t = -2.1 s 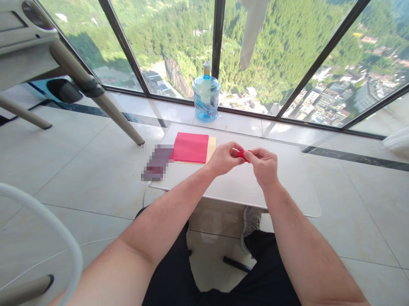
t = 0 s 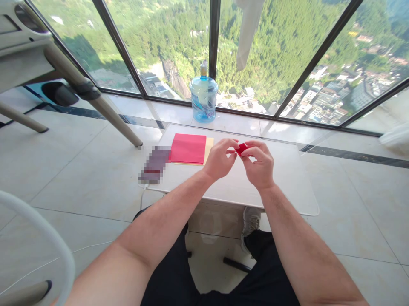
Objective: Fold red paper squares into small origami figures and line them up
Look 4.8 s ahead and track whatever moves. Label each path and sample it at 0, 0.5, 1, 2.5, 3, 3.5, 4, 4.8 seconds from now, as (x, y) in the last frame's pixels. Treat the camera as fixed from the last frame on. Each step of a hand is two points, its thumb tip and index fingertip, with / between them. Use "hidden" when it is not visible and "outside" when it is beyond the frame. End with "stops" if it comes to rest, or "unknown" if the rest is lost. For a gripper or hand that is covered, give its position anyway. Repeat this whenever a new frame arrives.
small red origami figure: (242, 149) (241, 151) (240, 152) stops
left hand: (236, 154)/(240, 150) (237, 154)/(237, 153) (237, 154)/(240, 151) (240, 158)/(239, 154) (241, 157)/(237, 154) (239, 159)/(236, 155) (243, 158)/(238, 151) (242, 155)/(241, 150)
right hand: (242, 153)/(241, 156) (243, 154)/(243, 154) (242, 154)/(248, 146) (239, 156)/(242, 154) (241, 158)/(243, 156) (245, 159)/(244, 158) (238, 159)/(242, 154) (243, 153)/(245, 154)

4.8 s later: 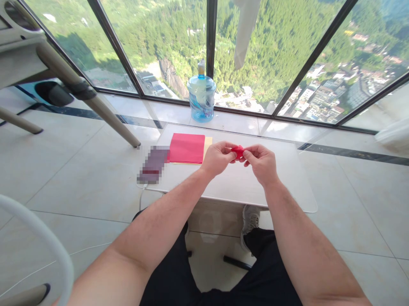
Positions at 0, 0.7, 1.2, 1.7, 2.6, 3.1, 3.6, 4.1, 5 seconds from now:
left hand: (241, 154)/(240, 149) (237, 152)/(238, 149) (237, 156)/(239, 152) (240, 155)/(236, 152) (242, 152)/(235, 150) (239, 157)/(237, 154) (236, 156)/(234, 152) (234, 158)/(233, 155) (239, 157)/(234, 150)
right hand: (242, 151)/(244, 153) (246, 154)/(244, 151) (243, 156)/(243, 154) (240, 155)/(241, 152) (238, 157)/(236, 155) (237, 155)/(241, 154) (240, 156)/(242, 154) (239, 160)/(241, 158) (236, 159)/(239, 158)

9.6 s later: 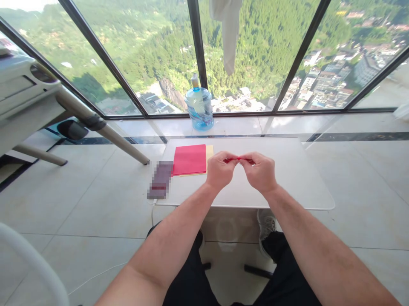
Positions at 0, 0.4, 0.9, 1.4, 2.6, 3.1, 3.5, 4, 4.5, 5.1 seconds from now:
left hand: (237, 159)/(238, 159) (241, 158)/(238, 154) (237, 159)/(239, 157) (235, 158)/(239, 160) (239, 159)/(237, 160) (239, 156)/(237, 152) (235, 158)/(234, 151) (235, 158)/(236, 157) (233, 157)/(235, 157) (240, 161)/(241, 161)

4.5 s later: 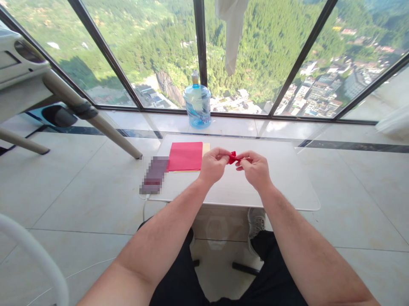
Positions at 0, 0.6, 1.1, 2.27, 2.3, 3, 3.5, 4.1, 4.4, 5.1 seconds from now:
left hand: (230, 156)/(231, 156) (236, 161)/(237, 161) (225, 146)/(220, 149) (234, 157)/(231, 157) (234, 157)/(231, 157) (233, 152)/(228, 157) (233, 153)/(231, 152) (238, 156)/(233, 155) (239, 159)/(234, 161) (231, 150)/(229, 150)
right hand: (242, 162)/(237, 159) (237, 161)/(237, 163) (238, 157)/(238, 159) (232, 159)/(233, 160) (233, 159)/(233, 160) (234, 159)/(233, 161) (234, 162)/(233, 158) (239, 158)/(236, 161) (235, 161)/(235, 164) (237, 161)/(234, 154)

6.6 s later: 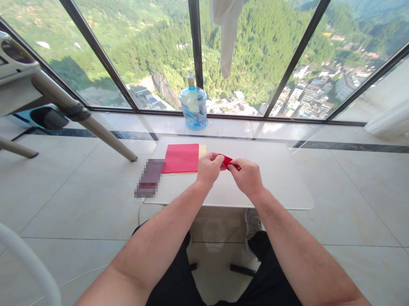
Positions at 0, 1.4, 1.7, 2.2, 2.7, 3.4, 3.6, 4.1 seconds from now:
small red origami figure: (228, 162) (270, 145) (287, 146) (288, 143) (288, 144) stops
left hand: (225, 158)/(225, 158) (237, 165)/(234, 162) (240, 172)/(239, 169) (240, 175)/(240, 173) (240, 175)/(239, 172) (235, 172)/(235, 173) (205, 153)/(206, 156) (182, 150)/(183, 151)
right hand: (230, 165)/(227, 165) (275, 154)/(272, 155) (294, 153)/(291, 154) (293, 149)/(290, 150) (291, 151)/(290, 149) (264, 150)/(266, 152) (217, 161)/(217, 163) (198, 172)/(197, 169)

